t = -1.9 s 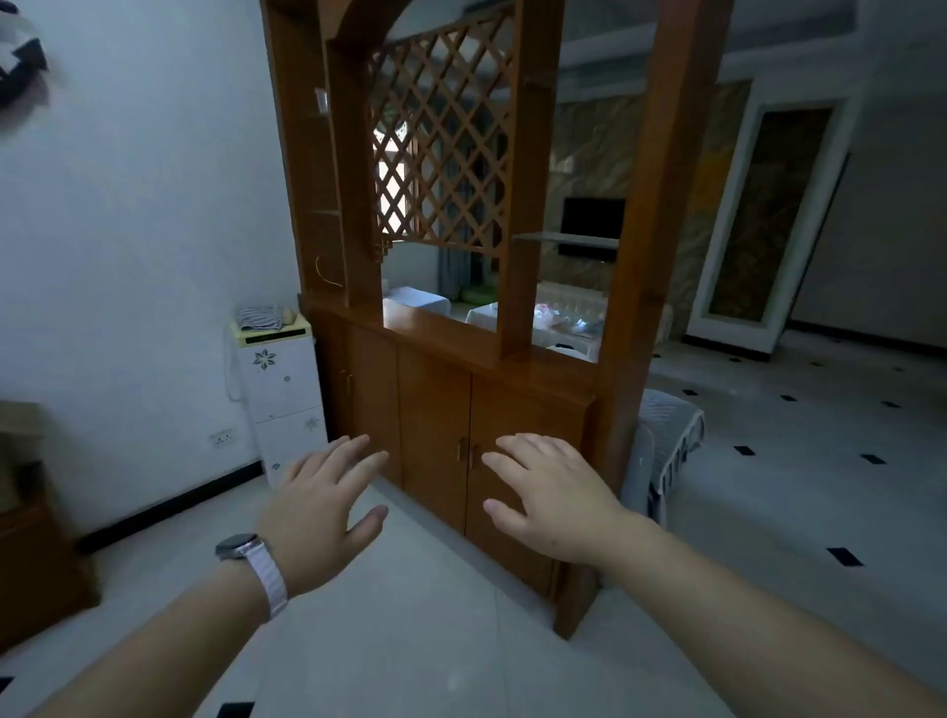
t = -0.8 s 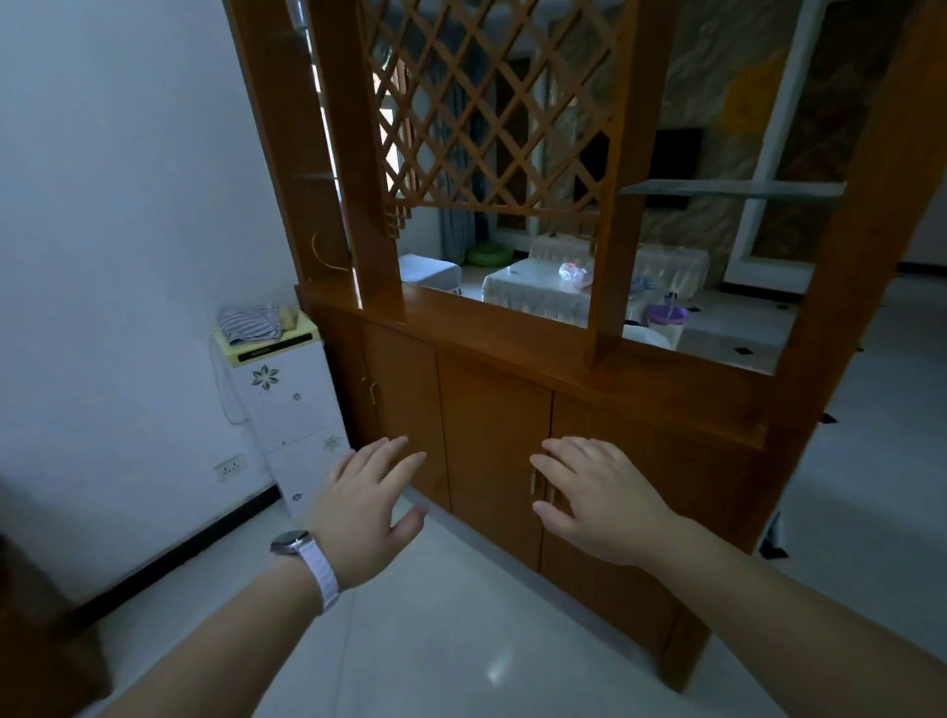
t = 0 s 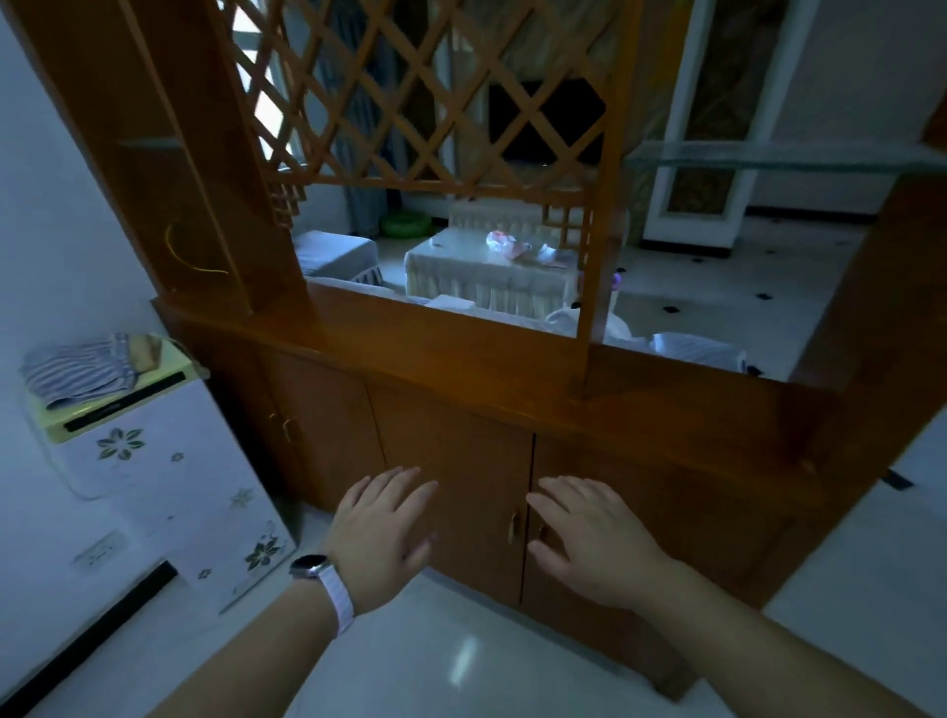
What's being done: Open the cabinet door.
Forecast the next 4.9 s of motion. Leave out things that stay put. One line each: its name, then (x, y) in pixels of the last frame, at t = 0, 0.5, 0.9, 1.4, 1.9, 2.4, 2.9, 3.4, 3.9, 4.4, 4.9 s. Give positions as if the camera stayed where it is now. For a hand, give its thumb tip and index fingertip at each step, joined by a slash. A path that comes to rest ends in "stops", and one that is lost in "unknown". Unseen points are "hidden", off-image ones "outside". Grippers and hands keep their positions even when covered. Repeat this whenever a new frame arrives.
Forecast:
wooden cabinet door: (456, 496) (456, 496) (456, 496) (456, 496) (450, 473) (451, 478) (440, 491) (407, 486) (403, 481) (400, 484) (378, 496)
wooden cabinet door: (666, 540) (666, 540) (666, 540) (666, 540) (651, 542) (664, 561) (687, 600) (681, 618) (724, 641) (700, 622) (691, 645)
left hand: (431, 539)/(433, 495) (433, 493)/(446, 465) (466, 526)/(474, 513) (502, 531)/(500, 527) (519, 527)/(518, 525) (511, 553)/(509, 541) (480, 590)/(477, 575) (449, 597)/(434, 614) (443, 583)/(416, 563) (419, 526)/(398, 476) (350, 539)/(361, 527)
right hand: (529, 540)/(526, 490) (491, 512)/(514, 490) (518, 564)/(541, 549) (537, 545)/(547, 546) (533, 531)/(527, 533) (531, 550)/(525, 553) (520, 591)/(525, 611) (512, 583)/(525, 607) (521, 615)/(568, 623) (542, 582)/(607, 567) (591, 669)/(593, 640)

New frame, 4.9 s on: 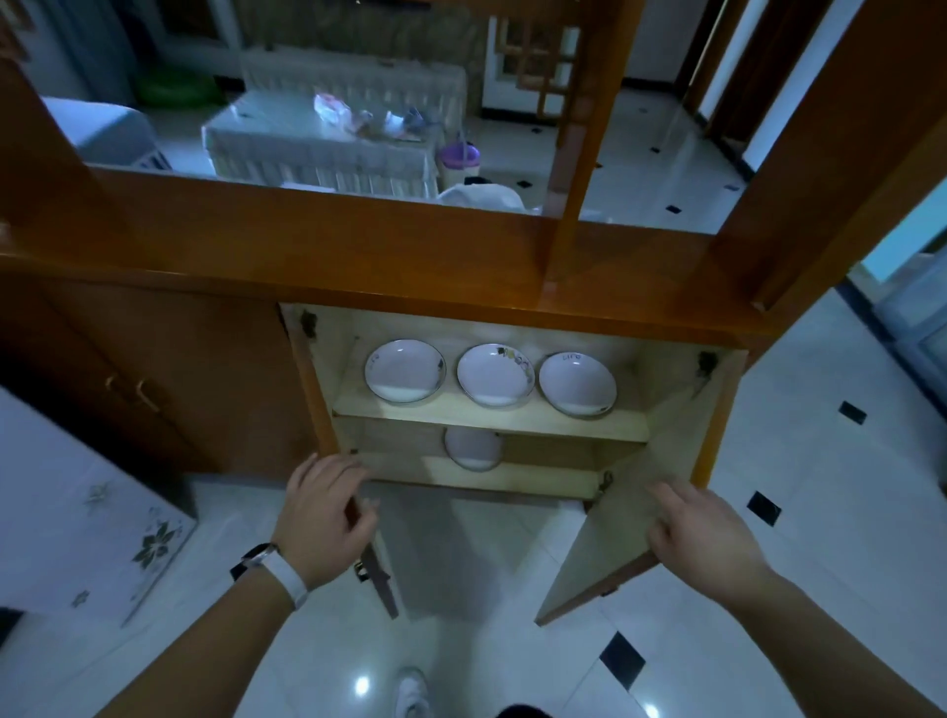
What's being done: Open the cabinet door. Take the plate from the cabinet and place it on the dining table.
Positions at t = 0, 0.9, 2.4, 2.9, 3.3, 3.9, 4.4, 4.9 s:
wooden cabinet door: (329, 441) (253, 459) stops
wooden cabinet door: (651, 474) (699, 505) stops
white plate with cartoon print: (404, 370) (404, 370) (404, 370) (404, 370) (404, 370) (403, 369) (402, 371) (409, 396)
left hand: (373, 506)/(372, 487) (355, 560)/(343, 519) (346, 434)/(343, 424) (378, 408)/(372, 400) (382, 389)/(376, 391) (375, 379)/(372, 374) (369, 391)/(369, 375) (373, 420)/(372, 388)
right hand: (666, 532)/(654, 507) (751, 571)/(751, 533) (432, 416)/(445, 399) (436, 406)/(446, 393) (436, 394)/(445, 389) (435, 390)/(432, 376) (438, 394)/(433, 374) (452, 425)/(456, 393)

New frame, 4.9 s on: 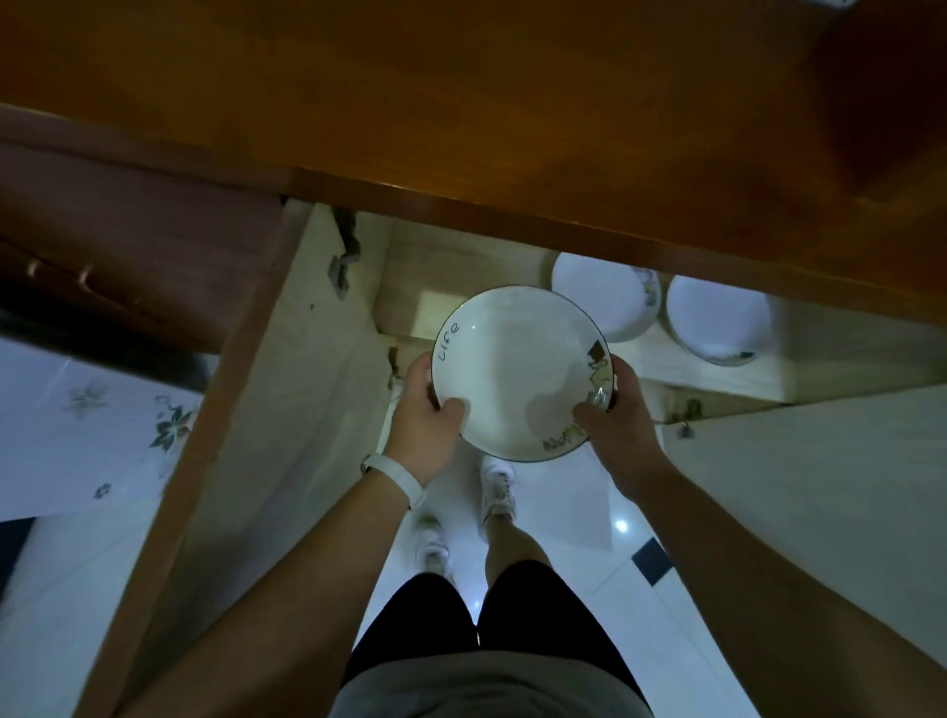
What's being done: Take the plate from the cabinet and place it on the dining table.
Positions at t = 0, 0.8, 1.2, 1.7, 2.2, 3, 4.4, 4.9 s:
white plate with cartoon print: (521, 373) (941, 671) outside hidden hidden hidden hidden hidden
left hand: (461, 407)/(460, 354) (750, 635)/(808, 518) outside unknown
right hand: (579, 417)/(586, 359) outside outside unknown

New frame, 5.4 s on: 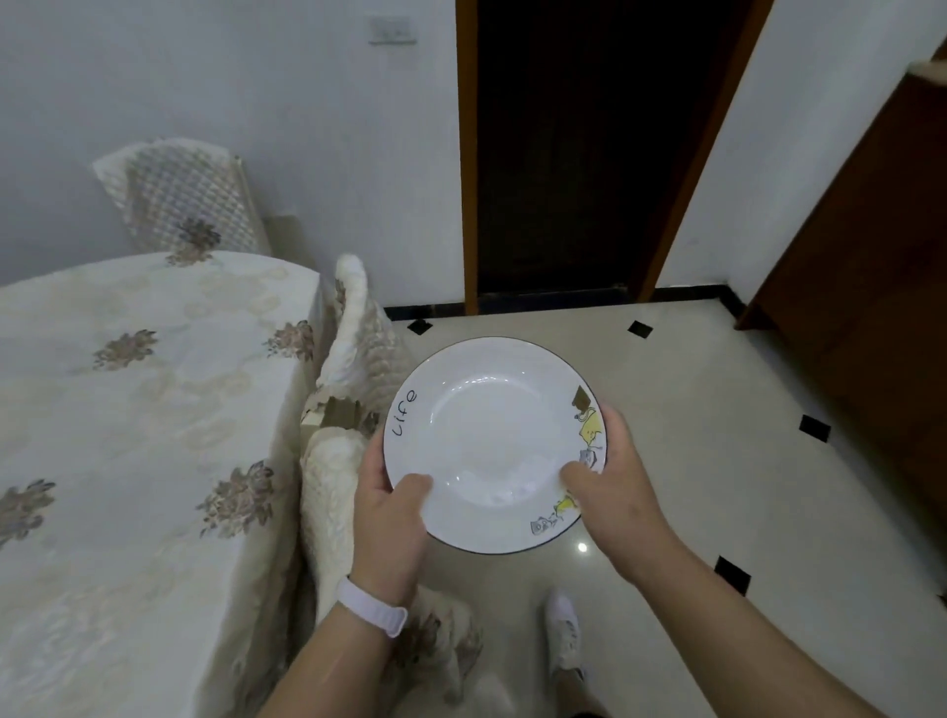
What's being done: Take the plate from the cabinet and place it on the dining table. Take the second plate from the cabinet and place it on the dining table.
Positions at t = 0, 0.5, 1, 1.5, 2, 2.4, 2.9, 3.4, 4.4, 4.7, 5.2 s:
white plate with cartoon print: (494, 444) (526, 288) (438, 260) (321, 228) (226, 288) (224, 327) (231, 350) (232, 357) (228, 349) (228, 349) hidden
left hand: (427, 483)/(413, 416) (487, 307)/(473, 260) (404, 275)/(383, 237) (285, 243)/(258, 206) (202, 314)/(160, 289) (215, 346)/(178, 335) (232, 361)/(201, 373) (232, 364)/(204, 368) (229, 359)/(206, 389) (301, 426)/(277, 457) (549, 587)/(539, 653)
right hand: (571, 475)/(564, 405) (581, 299)/(576, 251) (484, 256)/(473, 221) (364, 225)/(348, 187) (270, 265)/(236, 241) (256, 300)/(227, 289) (256, 319)/(229, 316) (255, 329)/(233, 326) (227, 329)/(204, 339) (271, 376)/(246, 398) (459, 513)/(426, 564)

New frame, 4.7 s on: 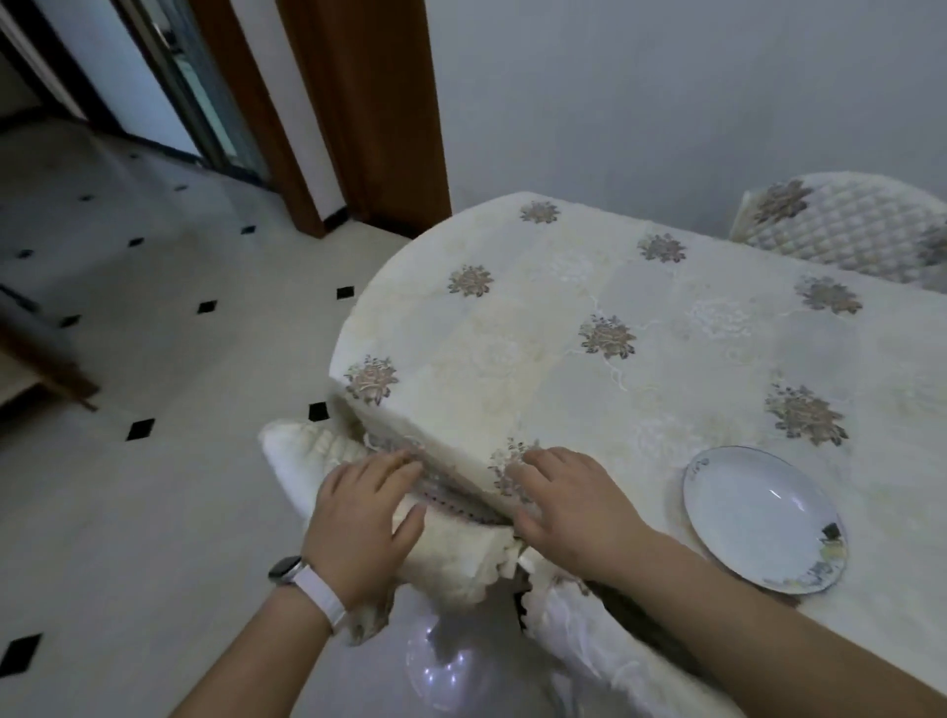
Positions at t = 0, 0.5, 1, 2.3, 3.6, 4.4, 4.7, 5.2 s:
left hand: (418, 508)/(415, 479) (58, 620)/(70, 577) outside outside outside outside outside outside
right hand: (517, 507)/(515, 476) (173, 590)/(192, 539) outside/(19, 540) outside outside outside outside outside

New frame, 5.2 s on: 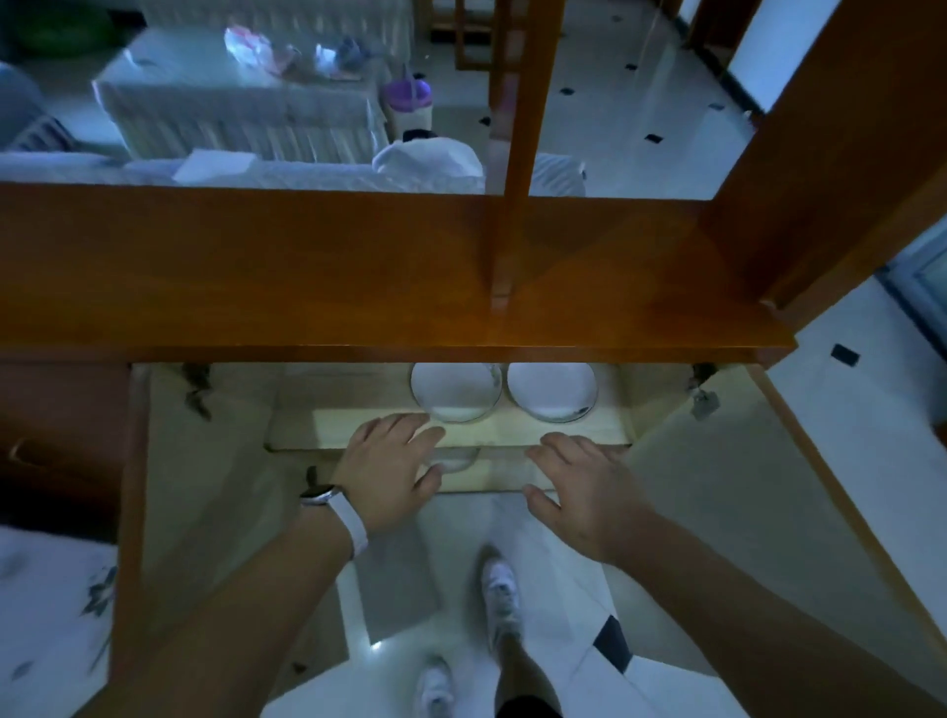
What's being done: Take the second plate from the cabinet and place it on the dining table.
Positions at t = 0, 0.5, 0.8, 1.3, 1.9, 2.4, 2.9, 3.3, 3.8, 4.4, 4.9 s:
white plate with cartoon print: (456, 388) (456, 388) (456, 388) (457, 381) (453, 404) (455, 453) (460, 523) (523, 574) outside hidden hidden
left hand: (436, 470)/(437, 436) (428, 418)/(420, 407) (418, 398)/(410, 392) (424, 385)/(421, 375) (414, 416)/(412, 399) (420, 480)/(402, 442) (407, 572)/(378, 497) (439, 611)/(413, 502) outside unknown
right hand: (534, 492)/(536, 460) (502, 420)/(505, 412) (497, 415)/(503, 421) (478, 397)/(485, 391) (487, 423)/(488, 391) (501, 469)/(497, 439) (536, 551)/(522, 482) (615, 630)/(619, 531) outside unknown

